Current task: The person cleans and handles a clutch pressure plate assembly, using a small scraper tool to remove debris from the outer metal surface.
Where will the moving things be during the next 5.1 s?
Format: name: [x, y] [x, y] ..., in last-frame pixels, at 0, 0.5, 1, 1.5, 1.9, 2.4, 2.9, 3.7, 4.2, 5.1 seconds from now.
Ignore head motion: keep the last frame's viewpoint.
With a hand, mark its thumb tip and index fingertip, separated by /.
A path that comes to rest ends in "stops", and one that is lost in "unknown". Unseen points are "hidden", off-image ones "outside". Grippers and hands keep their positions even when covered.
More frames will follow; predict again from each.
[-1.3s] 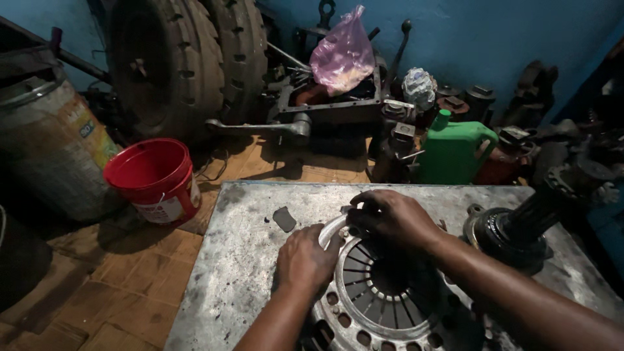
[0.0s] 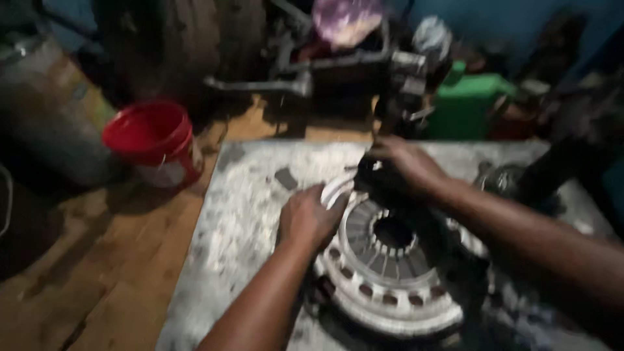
small dark scraper: [367, 170] [353, 171] [348, 176] [354, 176] [338, 182] [369, 170] [416, 164] [333, 180] [326, 179] [328, 182]
left hand: [344, 196]/[323, 189] [349, 192]/[322, 180] [348, 192]/[325, 180] [348, 194]/[321, 177] [342, 193]/[323, 177] [348, 192]/[323, 178] [338, 186]/[314, 177] [306, 177]/[297, 176] [308, 170]/[297, 171] [310, 170]/[300, 178]
right hand: [362, 180]/[351, 166] [356, 175]/[351, 158] [350, 181]/[350, 168] [351, 183]/[346, 162] [346, 182]/[344, 176] [385, 172]/[374, 154] [426, 161]/[425, 154] [330, 185]/[329, 170] [331, 189]/[328, 175] [332, 184]/[328, 173]

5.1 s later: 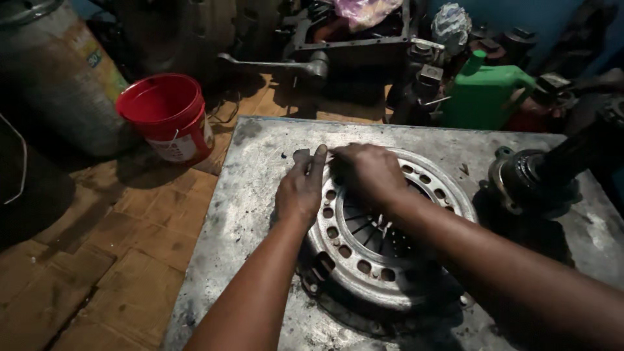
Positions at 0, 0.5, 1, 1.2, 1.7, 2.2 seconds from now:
small dark scraper: [336, 166] [341, 162] [332, 168] [334, 163] [334, 153] [336, 145]
right hand: [341, 168]/[337, 157] [341, 162]/[335, 155] [328, 177]/[323, 157] [340, 172]/[327, 145] [338, 162]/[333, 151] [346, 153]/[339, 139]

